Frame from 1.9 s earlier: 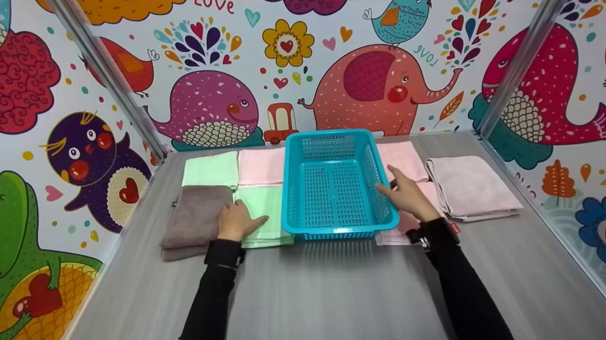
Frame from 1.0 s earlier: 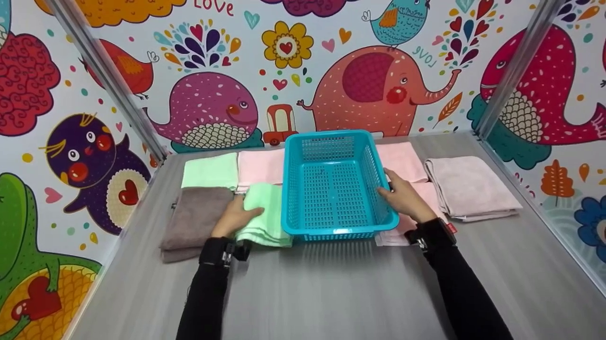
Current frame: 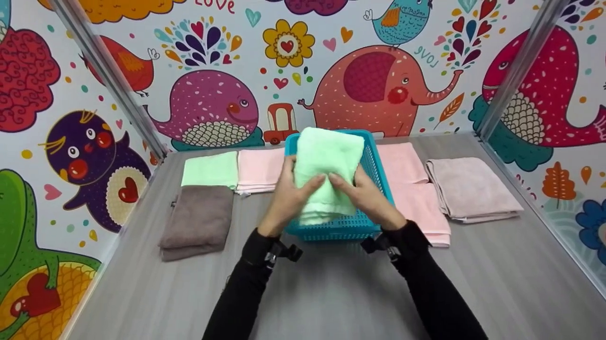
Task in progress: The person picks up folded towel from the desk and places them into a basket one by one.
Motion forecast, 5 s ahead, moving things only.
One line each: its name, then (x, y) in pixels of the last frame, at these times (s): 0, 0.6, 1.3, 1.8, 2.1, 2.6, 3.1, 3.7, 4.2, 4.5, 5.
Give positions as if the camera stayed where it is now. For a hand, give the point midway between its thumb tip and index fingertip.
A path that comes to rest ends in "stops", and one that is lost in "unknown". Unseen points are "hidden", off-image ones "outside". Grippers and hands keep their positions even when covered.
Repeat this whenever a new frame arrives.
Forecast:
light green folded towel: (328, 173) (328, 171) (333, 135) (330, 159) (331, 169) (332, 173) (333, 175) stops
gray-brown folded towel: (198, 221) (198, 221) (198, 221) (198, 221) (198, 221) (198, 221) (198, 221) (198, 221) (198, 221) (207, 216) (252, 220)
left hand: (312, 166) (323, 175) (322, 137) (319, 166) (318, 174) (320, 176) (319, 176) (268, 157) (187, 209) (186, 214) (229, 216)
right hand: (336, 166) (347, 153) (347, 134) (344, 163) (343, 172) (345, 181) (344, 177) (360, 148) (375, 166) stops

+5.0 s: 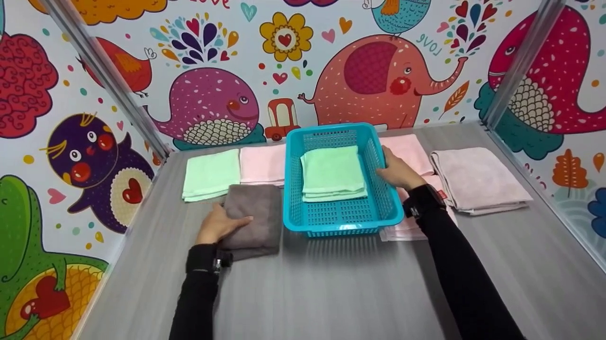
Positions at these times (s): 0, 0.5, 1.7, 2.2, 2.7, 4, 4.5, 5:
gray-brown folded towel: (253, 220) (259, 219) (284, 176) (308, 166) (313, 168) (332, 153) (333, 164) (333, 168)
left hand: (232, 215) (242, 210) (269, 162) (290, 154) (294, 156) (318, 153) (317, 161) (320, 166)
right hand: (378, 160) (379, 160) (376, 148) (327, 152) (328, 153) (342, 148) (345, 162) (345, 166)

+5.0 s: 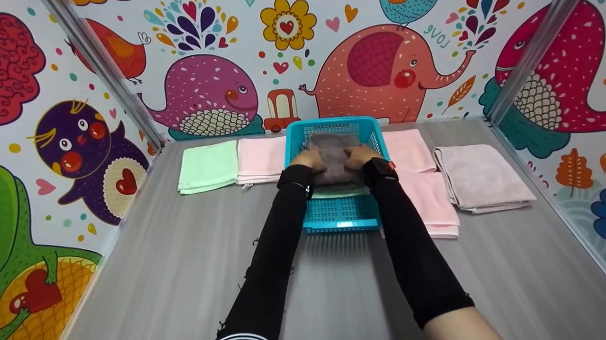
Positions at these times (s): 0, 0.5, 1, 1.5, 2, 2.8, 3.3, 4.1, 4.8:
pink folded towel with white label: (260, 160) (260, 160) (260, 160) (260, 160) (264, 155) (265, 203) (263, 211) (266, 205) (290, 150)
left hand: (320, 160) (320, 160) (320, 150) (271, 142) (273, 171) (267, 218) (244, 210) (251, 199) (268, 156)
right hand: (346, 161) (346, 159) (348, 149) (374, 137) (378, 147) stops

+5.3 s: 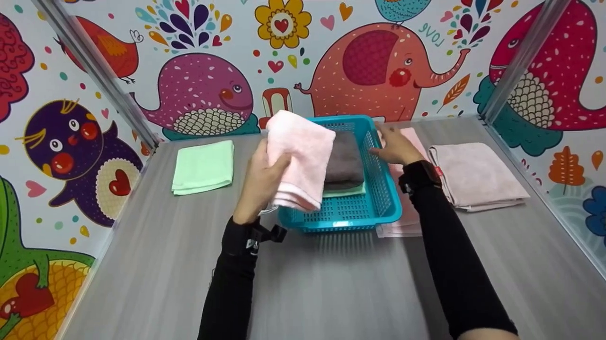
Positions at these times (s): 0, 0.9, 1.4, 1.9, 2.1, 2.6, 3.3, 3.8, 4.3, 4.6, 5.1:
pink folded towel with white label: (300, 161) (318, 147) (323, 123) (329, 141) (330, 146) stops
left hand: (287, 150) (293, 139) (309, 126) (318, 145) (319, 150) (317, 155) (317, 158) (316, 149) (248, 135) (205, 171) (205, 185)
right hand: (371, 139) (330, 133) (340, 105) (345, 136) (346, 144) (344, 150) (344, 153) (348, 145) (371, 139) (373, 146) (372, 144)

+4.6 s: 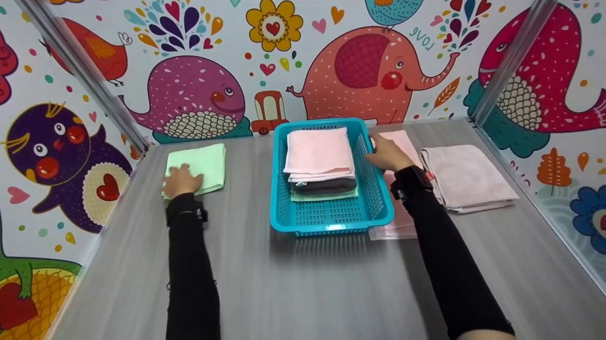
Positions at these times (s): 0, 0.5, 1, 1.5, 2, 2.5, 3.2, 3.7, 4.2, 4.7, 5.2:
light green folded towel: (197, 169) (203, 173) (224, 197) (238, 221) (246, 223) (247, 221) (239, 186) (280, 164) (306, 154) (310, 146) (318, 137)
left hand: (196, 175) (197, 189) (209, 209) (215, 219) (232, 222) (231, 218) (226, 184) (267, 160) (288, 150) (281, 136) (295, 137)
right hand: (366, 149) (364, 147) (365, 148) (366, 149) (366, 149) (366, 149) (366, 149) (350, 135) (322, 133) (319, 142) (329, 130)

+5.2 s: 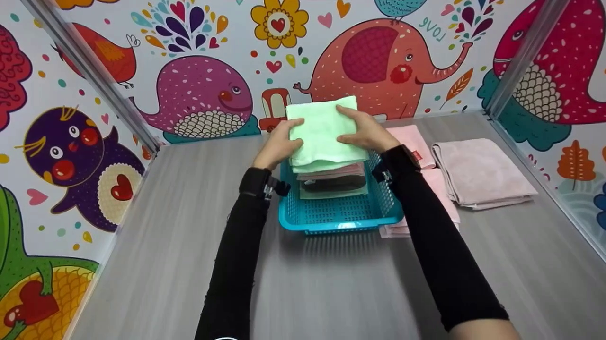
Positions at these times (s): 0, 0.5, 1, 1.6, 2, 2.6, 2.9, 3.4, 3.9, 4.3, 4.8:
light green folded towel: (325, 134) (328, 147) stops
pink folded towel with red tag: (438, 196) (438, 196) (438, 196) (438, 196) (438, 196) (438, 196) (438, 196) (438, 196) (419, 216) stops
left hand: (302, 135) (310, 148) (312, 151) (313, 154) (312, 152) (296, 138) (282, 152) (286, 167) stops
right hand: (336, 127) (338, 142) (343, 146) (342, 148) (342, 147) (349, 140) (371, 132) (398, 185) (400, 202) (437, 200) (431, 206)

